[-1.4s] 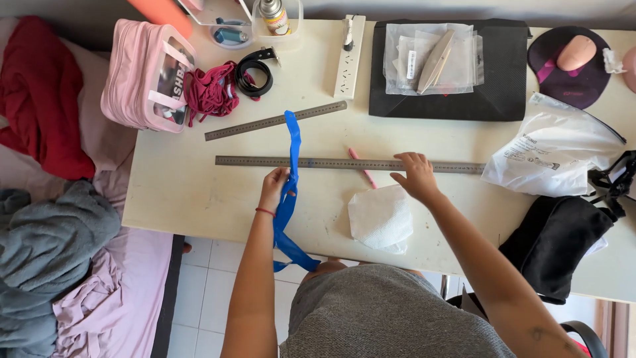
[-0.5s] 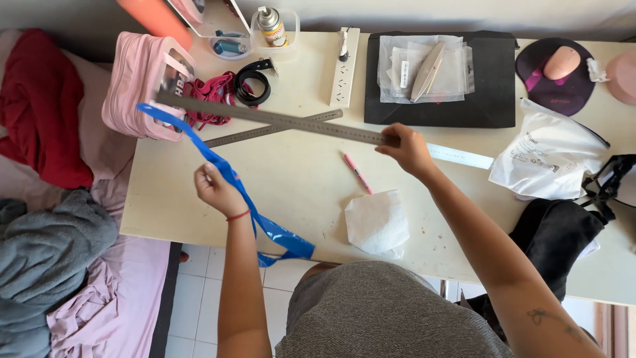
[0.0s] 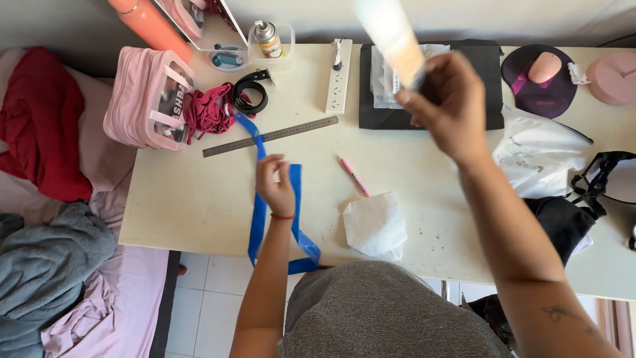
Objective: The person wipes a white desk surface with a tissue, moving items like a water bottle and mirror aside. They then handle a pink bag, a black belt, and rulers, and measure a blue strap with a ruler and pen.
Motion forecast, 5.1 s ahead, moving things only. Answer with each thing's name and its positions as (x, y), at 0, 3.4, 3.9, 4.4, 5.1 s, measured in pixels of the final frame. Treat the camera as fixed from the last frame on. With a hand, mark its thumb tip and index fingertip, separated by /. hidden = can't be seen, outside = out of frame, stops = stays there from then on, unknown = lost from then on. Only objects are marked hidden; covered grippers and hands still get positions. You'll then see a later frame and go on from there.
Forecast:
long steel ruler: (396, 42) hidden (499, 138) (513, 140) (507, 186)
blue plastic ruler sleeve: (255, 244) (260, 250) (266, 239) (295, 225) (333, 196)
left hand: (281, 160)/(283, 159) (343, 184)/(342, 170) (361, 181)/(356, 171) (381, 178)/(370, 176) (451, 194)/(453, 205)

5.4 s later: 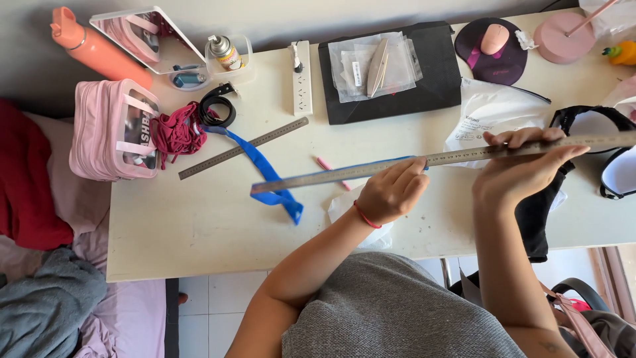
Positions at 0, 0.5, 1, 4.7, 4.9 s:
long steel ruler: (457, 156) (452, 161) (439, 166) (525, 168) (508, 169)
blue plastic ruler sleeve: (283, 199) (268, 189) (257, 194) (363, 195) (357, 198)
left hand: (426, 173)/(420, 183) (437, 181)/(434, 176) (360, 161)/(361, 173) (371, 210)/(365, 173) (383, 215)/(374, 186)
right hand: (583, 152)/(541, 138) (515, 150)/(506, 152) (528, 156)/(527, 152) (613, 147)/(593, 147) (599, 143)/(588, 137)

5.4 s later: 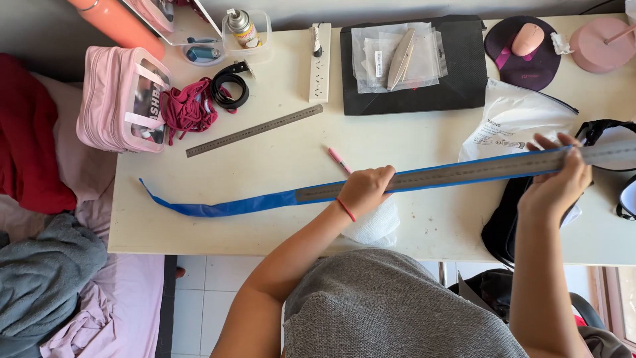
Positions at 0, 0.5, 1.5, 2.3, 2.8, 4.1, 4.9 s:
long steel ruler: (502, 168) (497, 179) (451, 182) (434, 185) (416, 186) (392, 184) (360, 182)
left hand: (389, 192)/(386, 180) (379, 189)/(379, 185) (382, 177)/(390, 184) (380, 178)/(392, 182) (384, 177)/(396, 179) (394, 176)/(406, 182) (401, 173)/(411, 175)
right hand: (573, 152)/(559, 139) outside/(634, 137) (588, 167)/(576, 157) (604, 173)/(598, 163) (585, 179)/(584, 172) (620, 186)/(609, 172) (586, 181)/(580, 171)

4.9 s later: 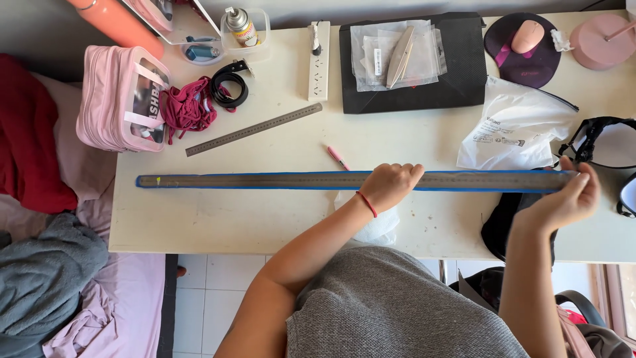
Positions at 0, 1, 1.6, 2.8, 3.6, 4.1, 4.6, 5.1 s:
long steel ruler: (360, 180) (351, 177) (375, 176) (354, 172) (353, 135) (420, 155) (588, 203) outside
blue plastic ruler sleeve: (356, 180) (349, 176) (375, 176) (354, 172) (353, 135) (420, 155) (588, 203) outside
left hand: (400, 171)/(410, 172) (392, 166)/(403, 170) (370, 168)/(381, 162) (273, 157)/(273, 149) (373, 138)/(378, 132) (464, 167)/(463, 164) outside outside
right hand: (586, 177)/(579, 168) (548, 162)/(557, 167) (499, 166)/(481, 168) (586, 231)/(581, 229) (554, 283)/(538, 273) (617, 330)/(623, 345) (622, 293)/outside outside

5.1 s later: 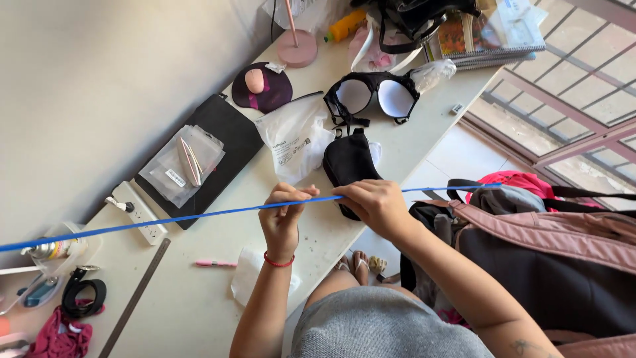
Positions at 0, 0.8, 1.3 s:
long steel ruler: (273, 206) (304, 146) (345, 100)
blue plastic ruler sleeve: (273, 206) (304, 146) (345, 100)
left hand: (302, 196)/(306, 199) (334, 137)/(323, 137) (356, 93)/(350, 94)
right hand: (336, 196)/(334, 191) (370, 122)/(361, 116) (381, 76)/(373, 74)

